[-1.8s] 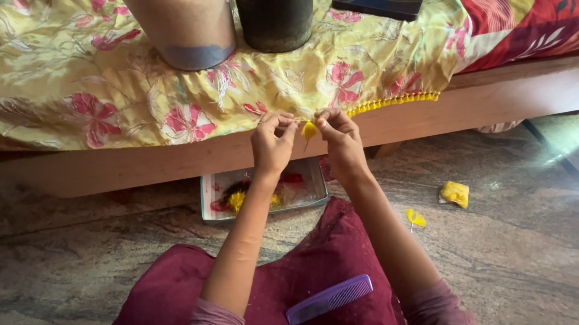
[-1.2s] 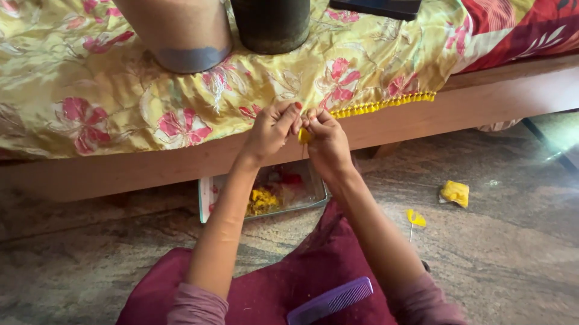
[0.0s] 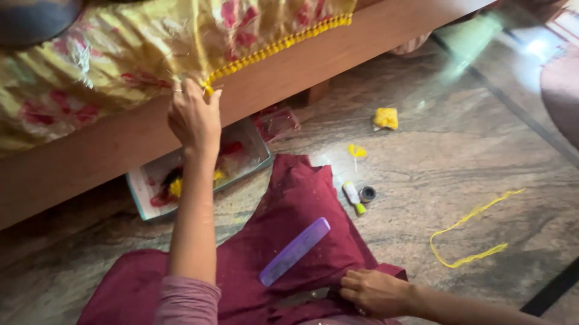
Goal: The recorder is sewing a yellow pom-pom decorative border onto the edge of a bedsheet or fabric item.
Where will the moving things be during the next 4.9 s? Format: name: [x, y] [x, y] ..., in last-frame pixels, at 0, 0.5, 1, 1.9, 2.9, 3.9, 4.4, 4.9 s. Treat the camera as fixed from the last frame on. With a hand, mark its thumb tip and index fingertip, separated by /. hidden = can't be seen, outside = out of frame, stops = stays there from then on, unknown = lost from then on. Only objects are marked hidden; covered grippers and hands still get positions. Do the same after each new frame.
yellow floral fabric with pom-pom border: [145, 59] [145, 43] [139, 43] [130, 57] [151, 51] [146, 49] [155, 54] [143, 63]
black-handled scissors: [324, 294] [322, 290] [331, 290] [320, 194] [274, 142] [284, 141] [296, 132] [285, 113]
yellow thread tuft: [209, 89] hidden hidden [199, 95] [197, 97] [196, 88] [207, 107] [208, 118]
left hand: [218, 90]/[196, 91] [216, 83]/[192, 73] [212, 85]/[192, 73] [192, 91]/[192, 92] [192, 103]/[193, 105] [191, 106]/[180, 102] [200, 103]/[202, 104] [200, 108]/[209, 111]
right hand: [358, 308]/[347, 295] [357, 299]/[347, 284] [369, 292]/[363, 281] [328, 214]/[335, 214] [291, 158]/[299, 165] [298, 163]/[308, 166] [314, 154]/[325, 155] [319, 145]/[338, 125]

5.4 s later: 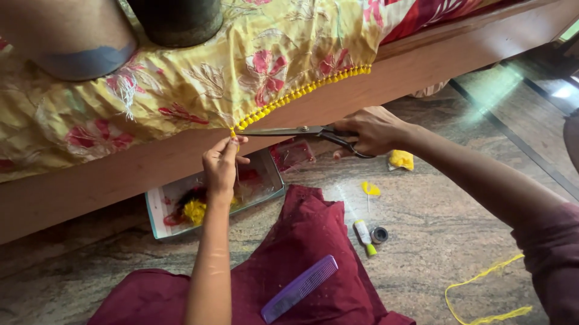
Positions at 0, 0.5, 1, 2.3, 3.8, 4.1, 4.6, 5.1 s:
black-handled scissors: [305, 131] [294, 128] [294, 129] hidden [341, 318] hidden hidden hidden
yellow thread tuft: [233, 135] [233, 135] [235, 135] [237, 165] hidden hidden hidden hidden
left hand: [233, 138]/[243, 134] [233, 140]/[243, 138] [234, 140]/[243, 136] [231, 159]/[240, 157] [211, 182]/[208, 178] [214, 143]/[208, 148] [206, 120]/[221, 114] [231, 123]/[236, 126]
right hand: [335, 160]/[341, 136] [325, 148]/[336, 131] [327, 153]/[339, 132] outside/[350, 324] [317, 235]/[320, 241] [317, 236]/[321, 240] [317, 239]/[321, 242] [320, 241]/[323, 245]

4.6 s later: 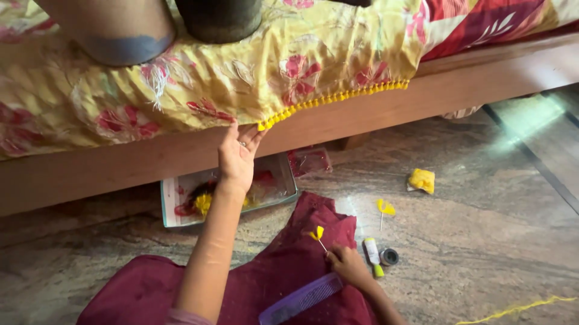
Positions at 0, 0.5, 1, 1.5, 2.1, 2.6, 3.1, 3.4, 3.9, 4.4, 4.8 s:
yellow floral fabric with pom-pom border: [217, 77] [218, 84] [214, 85] [214, 87] [216, 90] [213, 89] [215, 88] [217, 88] stops
yellow tassel on a needle: [318, 235] [319, 236] [336, 279] stops
left hand: [233, 122]/[247, 117] [256, 127]/[261, 131] [254, 136]/[257, 134] [257, 136]/[263, 134] [274, 143]/[275, 143] [270, 135]/[277, 132] [282, 138]/[285, 133] [268, 130]/[286, 127] [298, 140]/[302, 136] [299, 132]/[303, 129] [302, 134]/[305, 127]
right hand: [328, 253]/[331, 257] [330, 256]/[332, 261] [326, 218]/[337, 219] [345, 105]/[334, 110] [365, 105]/[361, 106] [370, 106]/[365, 106] [370, 108]/[366, 109] [371, 108]/[368, 110] [375, 109]/[374, 112] stops

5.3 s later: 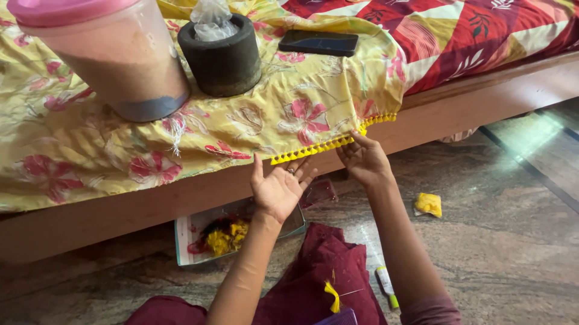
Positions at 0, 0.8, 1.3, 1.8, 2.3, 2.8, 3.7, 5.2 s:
yellow floral fabric with pom-pom border: [213, 119] [209, 124] [206, 126] [210, 129] [181, 108] stops
purple comb: [339, 319] [339, 319] [339, 319] [339, 319] [339, 319] [303, 281] [314, 291] outside
yellow tassel on a needle: [334, 296] [334, 296] [334, 296] [334, 296] [326, 284] [325, 261] [326, 250] [333, 256]
yellow tassel on a needle: [384, 223] [384, 223] [384, 223] [384, 223] [384, 223] [384, 223] [374, 191] hidden
left hand: [253, 153]/[295, 144] [300, 160]/[296, 157] [304, 164]/[301, 155] [251, 159]/[285, 138] [269, 251]/[280, 244] outside/[303, 291] outside/[318, 307] outside/[314, 324]
right hand: [355, 130]/[351, 129] [361, 134]/[358, 132] [362, 134]/[360, 133] [360, 139]/[358, 136] [353, 267]/[350, 266] [349, 265]/[352, 262] [370, 205]/[381, 207] [346, 277]/[338, 273]

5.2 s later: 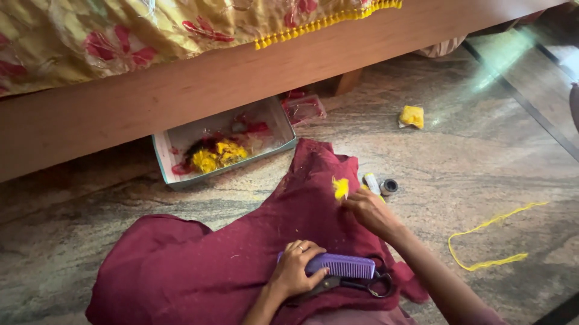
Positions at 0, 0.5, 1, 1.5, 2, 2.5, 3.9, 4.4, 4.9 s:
yellow floral fabric with pom-pom border: [172, 27] [172, 27] [172, 27] [172, 27] [172, 27] [180, 20] [189, 12] stops
yellow tassel on a needle: [340, 189] [302, 201] [295, 175] [282, 141] [279, 123] [275, 94] [264, 94] [261, 97] [260, 102]
left hand: [326, 269]/[323, 250] [288, 189]/[295, 183] [283, 166]/[290, 164] [268, 138]/[277, 142] [249, 105]/[254, 109] [236, 71]/[236, 68] [242, 66]/[236, 61] [237, 64]/[239, 65] [246, 63]/[249, 65]
right hand: [351, 208]/[343, 205] [312, 187]/[311, 186] [299, 152]/[297, 154] [290, 121]/[290, 121] [288, 103]/[288, 105] [279, 79]/[277, 79] [256, 80]/[254, 78] [258, 76]/[255, 75] [260, 74]/[259, 75]

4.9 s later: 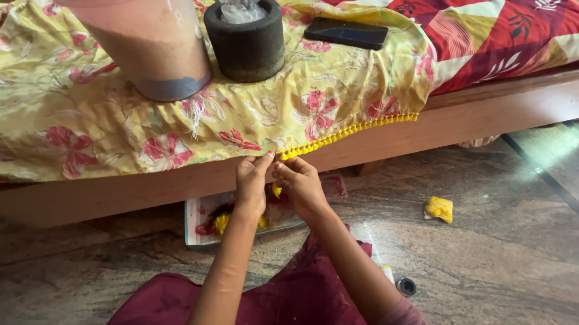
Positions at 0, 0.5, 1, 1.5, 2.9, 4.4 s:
yellow floral fabric with pom-pom border: [226, 108] [226, 108] [224, 107] [222, 108] [219, 107] [241, 122]
yellow tassel on a needle: [277, 190] [274, 178] hidden hidden [280, 158] [275, 145]
left hand: [268, 153]/[271, 155] [272, 153]/[274, 154] [279, 158]/[284, 144] [279, 154]/[285, 147] [270, 151]/[282, 146] [262, 246]/[266, 237]
right hand: [280, 163]/[279, 163] [279, 148]/[286, 137] [293, 143]/[295, 139] [286, 137]/[286, 132] [297, 126]/[297, 125] [429, 283]/[432, 282]

